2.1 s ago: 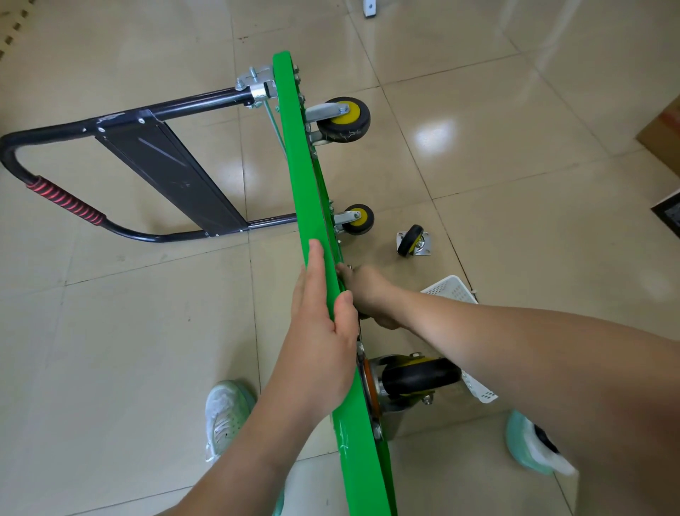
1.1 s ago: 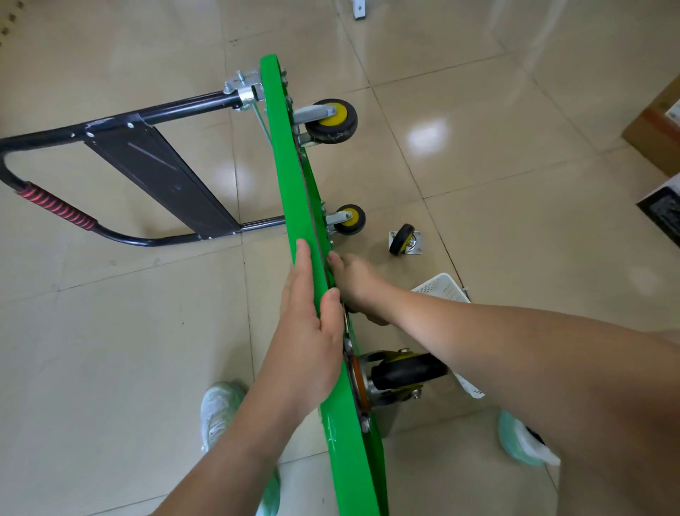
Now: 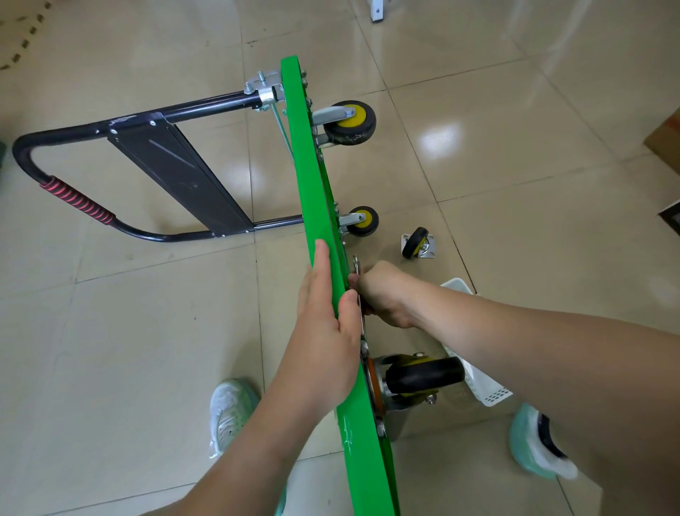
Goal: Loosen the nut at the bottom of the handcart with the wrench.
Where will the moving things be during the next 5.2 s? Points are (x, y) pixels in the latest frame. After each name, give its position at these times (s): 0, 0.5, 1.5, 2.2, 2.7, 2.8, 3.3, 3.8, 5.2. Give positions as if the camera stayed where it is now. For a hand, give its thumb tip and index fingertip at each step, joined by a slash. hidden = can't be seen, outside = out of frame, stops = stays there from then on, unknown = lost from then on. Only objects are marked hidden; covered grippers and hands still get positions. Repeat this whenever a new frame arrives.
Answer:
silver wrench: (359, 300) (359, 294) (361, 295) (376, 278) (360, 293) (362, 297) (363, 295) (367, 290) (357, 298)
right hand: (348, 279)/(344, 291) (344, 271)/(346, 275) (356, 288)/(344, 285) (362, 257)/(359, 263) (348, 267)/(349, 279) (352, 274)/(352, 281) (352, 274)/(349, 279) (355, 277)/(348, 272) (346, 276)/(345, 282)

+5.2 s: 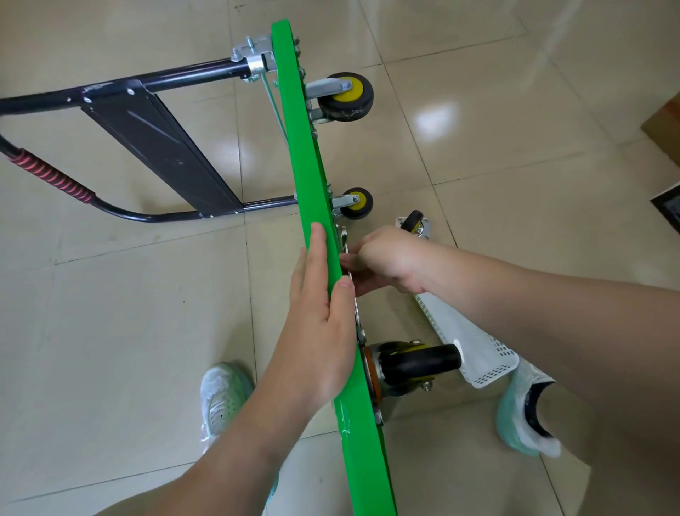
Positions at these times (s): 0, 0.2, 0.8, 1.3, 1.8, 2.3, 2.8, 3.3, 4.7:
silver wrench: (352, 284) (352, 279) (370, 300) (378, 263) (359, 268) (359, 273) (369, 279) (382, 290) (371, 303)
right hand: (341, 261)/(340, 267) (337, 260)/(339, 262) (360, 303)/(355, 291) (369, 239)/(365, 238) (346, 241)/(346, 242) (346, 246)/(346, 253) (363, 267)/(357, 264) (379, 278)/(373, 266) (363, 307)/(356, 295)

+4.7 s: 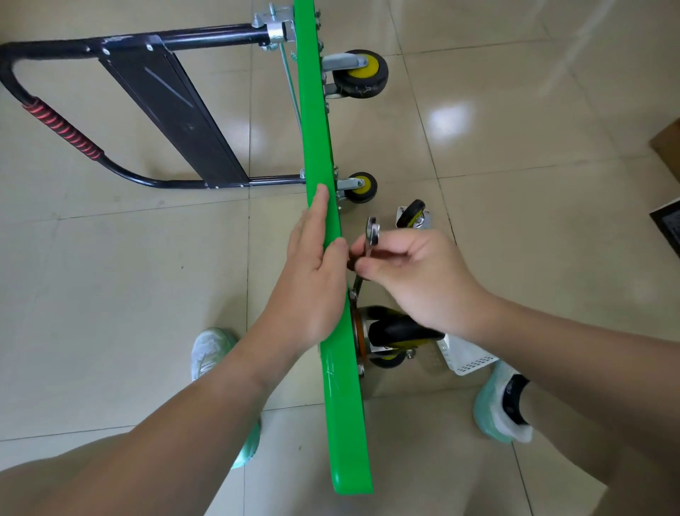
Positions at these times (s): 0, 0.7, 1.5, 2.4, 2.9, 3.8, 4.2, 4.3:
silver wrench: (363, 262) (372, 238) (362, 250) (363, 244) (359, 245) (378, 247) (354, 249) (351, 247)
right hand: (355, 267)/(350, 251) (369, 211)/(365, 217) (356, 247)/(348, 239) (357, 214)/(357, 220) (352, 227)/(344, 226) (378, 217)/(373, 223) (345, 225)/(344, 231) (341, 224)/(339, 229)

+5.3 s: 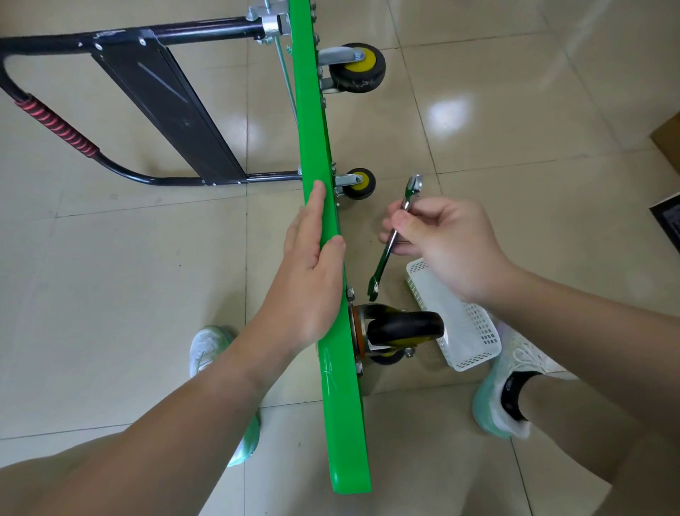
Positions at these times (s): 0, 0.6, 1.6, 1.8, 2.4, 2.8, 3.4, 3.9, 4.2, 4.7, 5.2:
silver wrench: (392, 239) (354, 246) (379, 245) (359, 247) (357, 247) (385, 276) (356, 244) (353, 241) (362, 267) (391, 248) (355, 246)
right hand: (393, 220)/(387, 213) (347, 222)/(347, 229) (375, 219)/(371, 225) (353, 225)/(352, 231) (350, 233)/(342, 228) (382, 277)/(376, 260) (351, 218)/(347, 224) (343, 217)/(345, 217) (351, 269)/(342, 259) (392, 227)/(386, 224) (349, 219)/(345, 225)

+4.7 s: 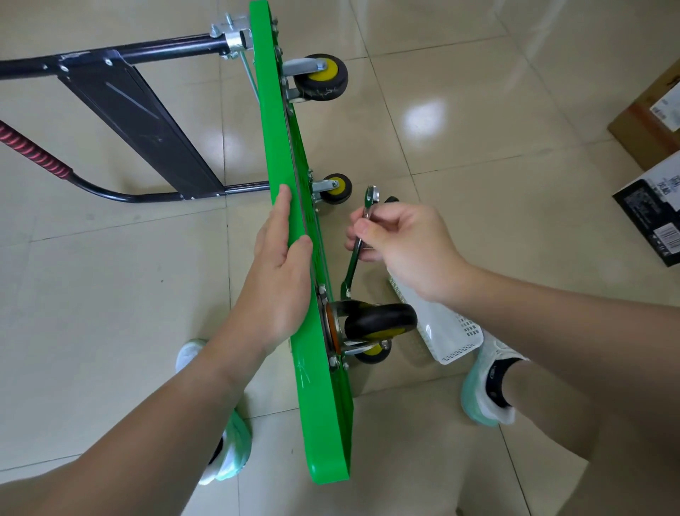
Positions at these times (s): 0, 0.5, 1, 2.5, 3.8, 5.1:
silver wrench: (358, 245) (328, 246) (321, 244) (322, 244) (335, 243) (327, 246)
right hand: (357, 225)/(351, 222) (319, 221)/(317, 227) (307, 220)/(310, 222) (306, 222)/(311, 220) (329, 222)/(328, 226) (314, 221)/(321, 225)

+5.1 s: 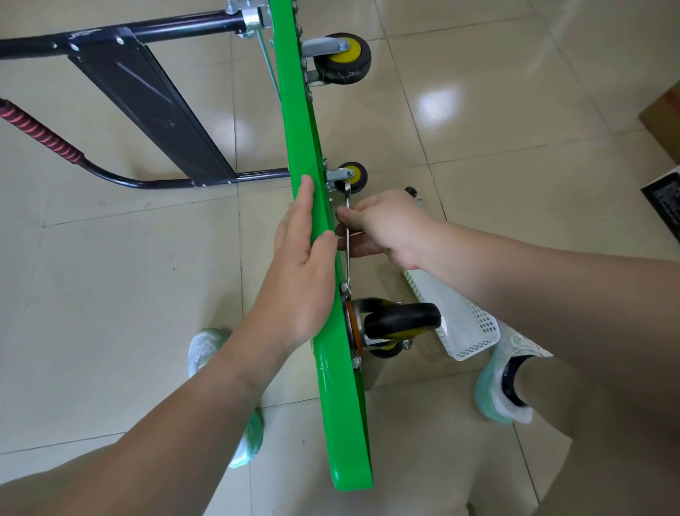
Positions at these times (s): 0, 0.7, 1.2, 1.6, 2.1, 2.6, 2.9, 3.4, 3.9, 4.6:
silver wrench: (347, 239) (354, 240) (372, 271) (381, 251) (369, 236) (353, 240) (348, 240) (352, 241) (371, 253) (393, 305)
small steel nut: (345, 288) (345, 288) (345, 287) (345, 287) (345, 287) (339, 285) (338, 285) (338, 286) (350, 293) (354, 324)
right hand: (335, 213)/(341, 217) (345, 224)/(339, 225) (369, 276)/(364, 269) (378, 249)/(372, 243) (362, 208)/(357, 214) (345, 211)/(349, 213) (340, 213)/(345, 216) (343, 214)/(343, 219) (360, 245)/(357, 240) (382, 284)/(379, 287)

